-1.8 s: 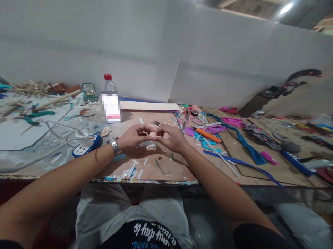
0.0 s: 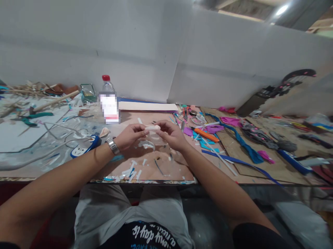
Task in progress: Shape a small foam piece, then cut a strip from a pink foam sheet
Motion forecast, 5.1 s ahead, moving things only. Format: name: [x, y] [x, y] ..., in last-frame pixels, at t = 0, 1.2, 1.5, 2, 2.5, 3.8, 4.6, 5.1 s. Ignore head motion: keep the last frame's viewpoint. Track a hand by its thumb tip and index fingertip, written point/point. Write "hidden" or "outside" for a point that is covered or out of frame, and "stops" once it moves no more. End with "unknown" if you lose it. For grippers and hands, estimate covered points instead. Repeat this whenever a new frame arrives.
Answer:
small pale pink foam piece: [152, 129] [152, 133] [151, 133] [152, 136] stops
left hand: [150, 132]/[147, 134] [153, 135]/[152, 128] [153, 136]/[152, 131] [152, 134]/[154, 131] [152, 134]/[154, 132] [153, 137]/[155, 128] [155, 139]/[154, 129] [153, 139]/[153, 130]
right hand: [156, 131]/[155, 126] [152, 135]/[150, 131] [151, 136]/[151, 130] [152, 135]/[155, 132] [153, 134]/[155, 136] [152, 138]/[147, 132] [153, 138]/[149, 135] [152, 139]/[149, 135]

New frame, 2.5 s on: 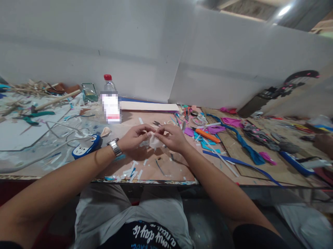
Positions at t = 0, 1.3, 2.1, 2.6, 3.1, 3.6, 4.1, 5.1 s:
right hand: [154, 134]/[157, 136] [153, 138]/[148, 132] [154, 139]/[150, 135] [153, 139]/[150, 135] [152, 138]/[150, 134] [153, 140]/[153, 139] [152, 142]/[148, 138] [153, 137]/[151, 138]

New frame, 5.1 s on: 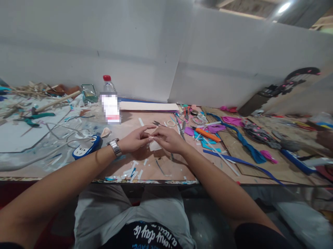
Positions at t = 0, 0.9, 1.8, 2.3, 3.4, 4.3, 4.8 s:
small pale pink foam piece: [153, 142] [151, 138] [150, 144] [152, 137] [150, 132] [152, 135] [153, 135]
left hand: [155, 140]/[158, 127] [154, 138]/[157, 124] [154, 143]/[160, 129] [156, 139]/[157, 126] [150, 128]/[154, 130] [155, 138]/[154, 129] [155, 137]/[155, 132]
right hand: [153, 137]/[151, 138] [153, 137]/[151, 136] [151, 143]/[148, 142] [152, 139]/[151, 134] [155, 135]/[153, 129] stops

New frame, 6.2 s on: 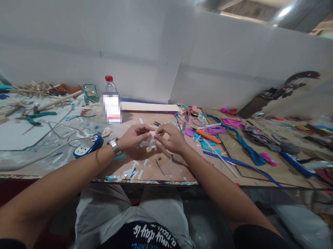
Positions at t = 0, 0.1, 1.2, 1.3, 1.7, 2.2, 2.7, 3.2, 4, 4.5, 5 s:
right hand: [154, 136]/[157, 136] [154, 136]/[157, 136] [154, 136]/[156, 135] [154, 136]/[156, 135] [153, 138]/[157, 136] [153, 138]/[155, 131] [153, 139]/[154, 134] [154, 139]/[158, 131] [156, 135]/[159, 129] [151, 140]/[154, 133] [153, 138]/[156, 134]

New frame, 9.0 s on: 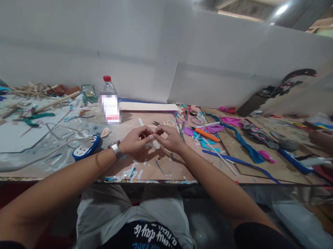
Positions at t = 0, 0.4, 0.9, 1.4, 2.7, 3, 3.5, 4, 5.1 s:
small pale pink foam piece: [155, 140] [152, 133] [152, 134] [152, 134] [152, 126] [153, 126] [154, 126] [156, 128] [157, 127]
left hand: [155, 137]/[154, 137] [151, 128]/[150, 130] [150, 130]/[149, 129] [152, 133]/[152, 130] [148, 126]/[147, 120] [149, 127]/[149, 123] [148, 127]/[148, 123] [150, 129]/[150, 125] [150, 130]/[151, 125]
right hand: [153, 135]/[155, 136] [159, 130]/[157, 129] [158, 134]/[157, 134] [153, 135]/[156, 132] [159, 129]/[156, 130] [157, 128]/[155, 128] [158, 128]/[156, 129] [156, 130]/[159, 137] [155, 132]/[153, 132]

